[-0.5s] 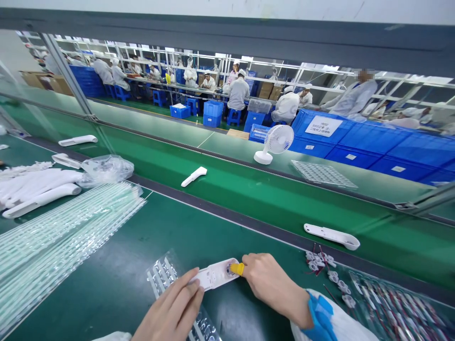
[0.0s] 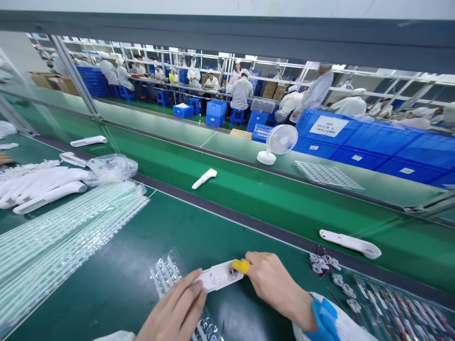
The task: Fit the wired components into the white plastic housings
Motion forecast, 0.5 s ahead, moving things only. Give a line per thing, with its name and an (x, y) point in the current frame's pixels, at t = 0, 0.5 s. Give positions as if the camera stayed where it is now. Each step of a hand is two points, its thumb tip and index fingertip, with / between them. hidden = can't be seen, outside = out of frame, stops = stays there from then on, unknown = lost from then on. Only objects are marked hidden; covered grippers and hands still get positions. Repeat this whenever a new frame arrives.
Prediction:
white plastic housing: (218, 277) (243, 209)
small yellow tool: (241, 266) (261, 200)
left hand: (208, 337)/(209, 292) (199, 288)/(199, 268)
right hand: (247, 266)/(247, 274) (256, 220)/(254, 210)

